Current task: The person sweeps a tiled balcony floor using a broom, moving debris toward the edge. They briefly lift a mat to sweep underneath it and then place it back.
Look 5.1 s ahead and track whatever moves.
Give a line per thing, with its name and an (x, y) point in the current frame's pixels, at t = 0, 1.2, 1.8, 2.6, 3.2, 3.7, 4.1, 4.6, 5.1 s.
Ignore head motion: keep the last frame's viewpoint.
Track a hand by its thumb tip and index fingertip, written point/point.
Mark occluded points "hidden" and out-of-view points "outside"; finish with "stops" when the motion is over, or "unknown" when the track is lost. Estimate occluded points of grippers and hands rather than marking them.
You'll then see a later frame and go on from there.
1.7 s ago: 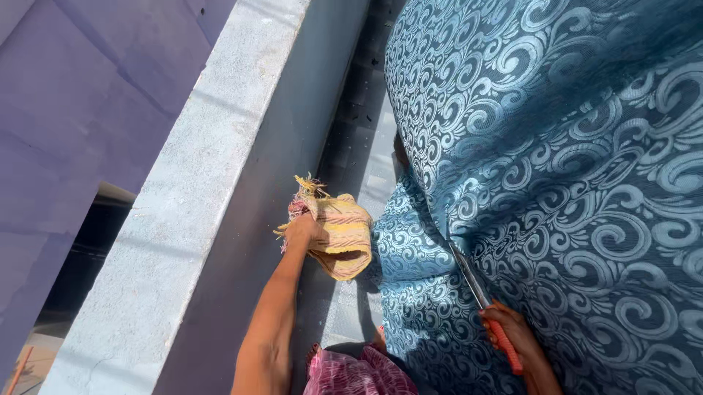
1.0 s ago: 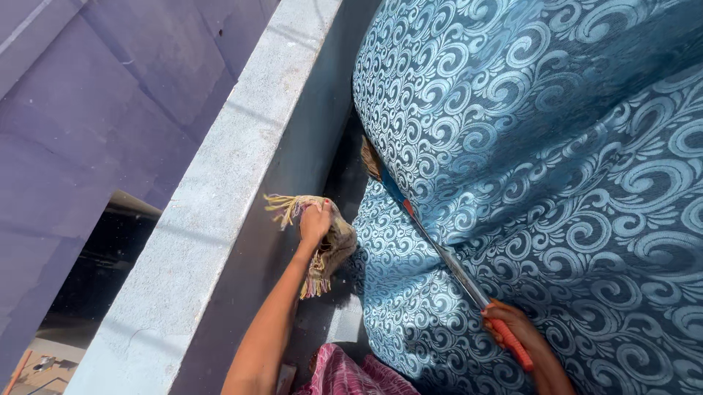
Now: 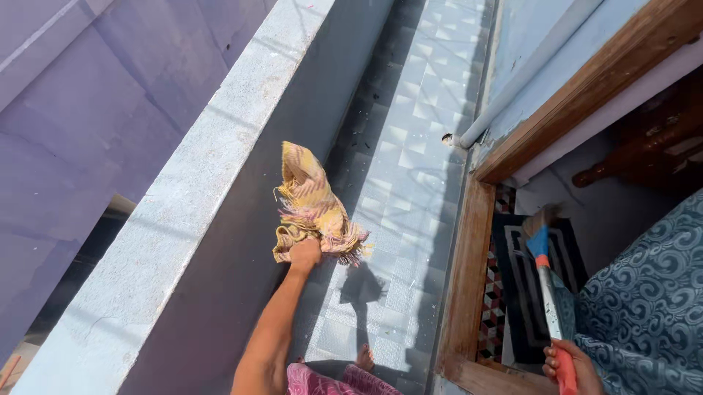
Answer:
yellow striped woven mat: (315, 211) (202, 308) outside outside stops
grass broom with orange and blue handle: (546, 280) (384, 304) (358, 342) outside outside outside (347, 393) (363, 358) (406, 364)
blue swirl-patterned curtain: (648, 302) (648, 302) (648, 302) (403, 355) (354, 168) (381, 191) (417, 204) (539, 220) (629, 341)
left hand: (317, 245)/(314, 241) (118, 258)/(168, 259) outside outside/(419, 383) (349, 169)/(352, 146) (325, 170)/(320, 159) (361, 190)/(357, 164) (485, 258)/(476, 230) outside
right hand: (551, 330)/(550, 342) (455, 331)/(461, 335) (436, 346)/(444, 346) outside outside outside outside outside outside

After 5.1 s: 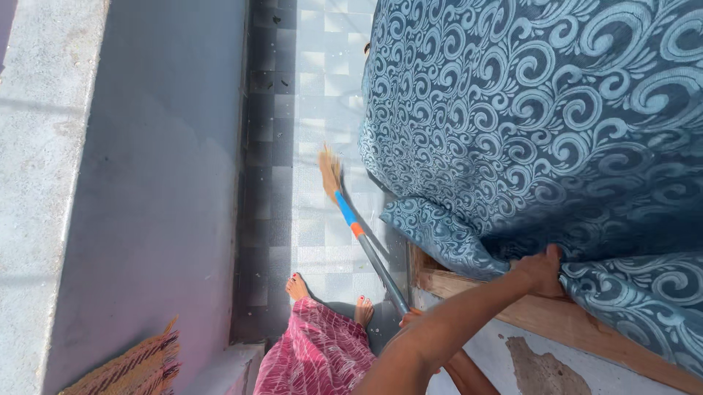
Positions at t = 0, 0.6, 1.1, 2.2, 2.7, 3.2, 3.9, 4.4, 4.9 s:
grass broom with orange and blue handle: (365, 244) (350, 246) (341, 268) (393, 190) (413, 161) (422, 135) (423, 141) (420, 135) (434, 144)
blue swirl-patterned curtain: (538, 154) (531, 165) (541, 236) (573, 274) (528, 49) stops
left hand: (578, 305)/(557, 253) (485, 229)/(441, 185) (547, 218)/(529, 189) (554, 314)/(553, 307) (348, 164)/(339, 133) (216, 138)/(203, 103) (221, 151)/(208, 116) stops
right hand: (398, 319)/(396, 317) (400, 310)/(392, 312) (348, 305)/(349, 306) (386, 234)/(393, 238) (420, 196)/(422, 206) (435, 168)/(439, 175) (433, 187)/(437, 193) (442, 193)/(453, 188) (447, 191)/(455, 191)

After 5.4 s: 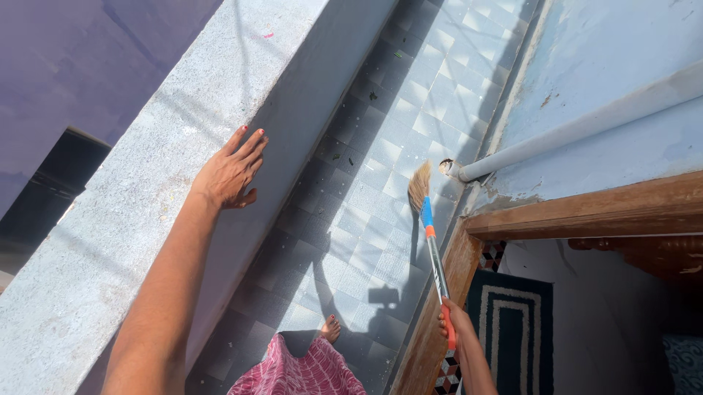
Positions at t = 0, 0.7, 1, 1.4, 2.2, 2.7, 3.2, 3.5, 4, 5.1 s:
grass broom with orange and blue handle: (433, 245) (361, 320) (373, 252) (376, 292) (386, 247) (429, 186) (428, 198) (396, 239) (372, 179) (363, 246)
left hand: (255, 195)/(252, 152) (255, 195)/(258, 156) (256, 200)/(256, 161) (258, 199)/(263, 160) (262, 196)/(263, 153) (262, 184)/(258, 144) (291, 133)/(295, 102) (302, 94)/(305, 61) (296, 99)/(290, 81) (272, 105)/(279, 68)
right hand: (442, 290)/(439, 300) (444, 322)/(449, 310) (443, 283)/(453, 278) (456, 316)/(476, 311) (461, 279)/(481, 278) (479, 232)/(501, 237) (464, 265)/(476, 272) (369, 308)/(375, 313) (338, 240)/(343, 246) (433, 265)/(456, 260)

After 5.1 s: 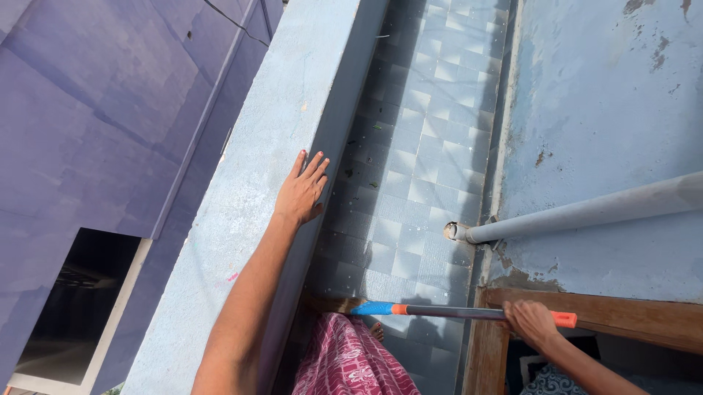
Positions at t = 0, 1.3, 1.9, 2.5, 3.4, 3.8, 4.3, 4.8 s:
grass broom with orange and blue handle: (420, 311) (423, 234) (439, 251) (446, 243) (457, 228) (454, 226) (434, 252) (406, 225)
left hand: (320, 211)/(320, 176) (318, 212)/(314, 176) (315, 207)/(309, 174) (315, 203)/(308, 169) (310, 197)/(300, 164) (309, 193)/(299, 160) (309, 203)/(298, 171) (315, 199)/(303, 168)
right hand: (495, 321)/(516, 311) (484, 265)/(509, 264) (497, 279)/(520, 282) (485, 274)/(503, 282) (440, 247)/(447, 253) (440, 251)/(444, 257) (429, 244)/(425, 249) (404, 274)/(404, 281)

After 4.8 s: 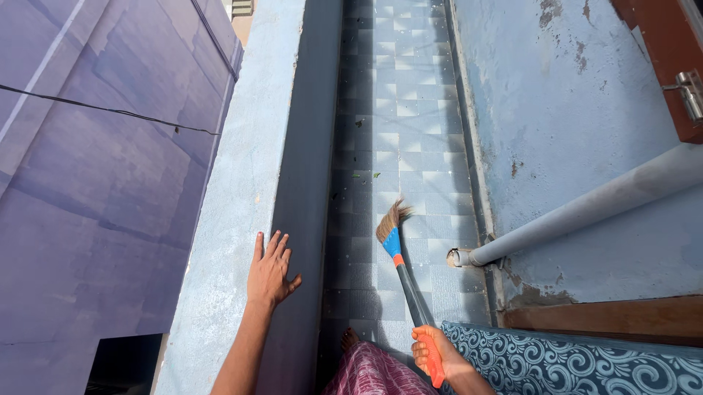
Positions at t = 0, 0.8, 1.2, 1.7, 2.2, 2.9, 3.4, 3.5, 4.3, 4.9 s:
grass broom with orange and blue handle: (403, 274) (388, 276) (389, 221) (388, 221) (396, 218) (393, 220) (418, 235) (430, 245) (444, 229) (466, 236)
left hand: (301, 277)/(285, 251) (308, 226)/(298, 205) (316, 190)/(308, 171) (314, 189)/(308, 175) (313, 188)/(312, 164) (312, 192)/(314, 156) (320, 194)/(316, 152) (320, 193)/(316, 153) (317, 185)/(310, 151) (317, 178)/(309, 147)
right hand: (414, 326)/(416, 335) (434, 291)/(440, 294) (431, 265)/(436, 266) (423, 250)/(426, 252) (434, 255)/(436, 250) (440, 253)/(441, 252) (472, 264)/(471, 260) (478, 266)/(478, 263) (501, 275)/(500, 267) (479, 248)/(467, 252)

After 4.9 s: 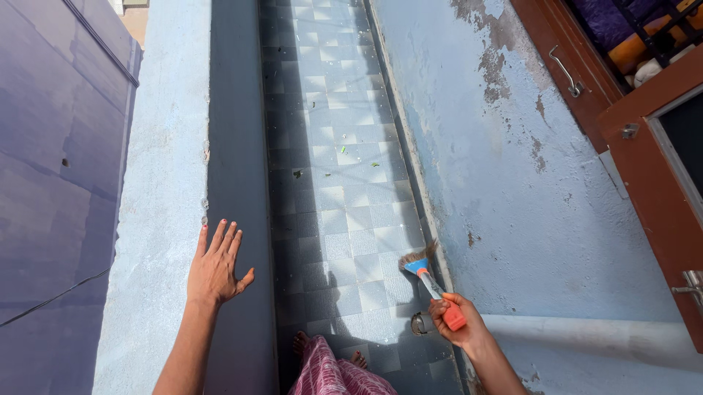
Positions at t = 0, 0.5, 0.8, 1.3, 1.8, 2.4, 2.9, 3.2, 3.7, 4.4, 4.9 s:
grass broom with orange and blue handle: (428, 282) (414, 261) (395, 267) (353, 251) (330, 239) (325, 227) (302, 217) (292, 236) (296, 231) (305, 253) (333, 265)
left hand: (256, 270)/(238, 230) (256, 275)/(239, 237) (252, 272)/(238, 237) (241, 272)/(224, 235) (241, 263)/(222, 223) (240, 256)/(225, 221) (242, 256)/(230, 222) (237, 246)/(226, 214) (231, 246)/(222, 215) (219, 271)/(217, 229) (227, 276)/(223, 232)
right hand: (444, 295)/(433, 300) (413, 306)/(418, 311) (404, 285)/(406, 291) (366, 286)/(371, 291) (350, 287)/(356, 292) (352, 276)/(358, 277) (325, 259)/(330, 262) (321, 261)/(328, 268) (323, 265)/(328, 272) (341, 277)/(345, 282) (372, 294)/(377, 298)

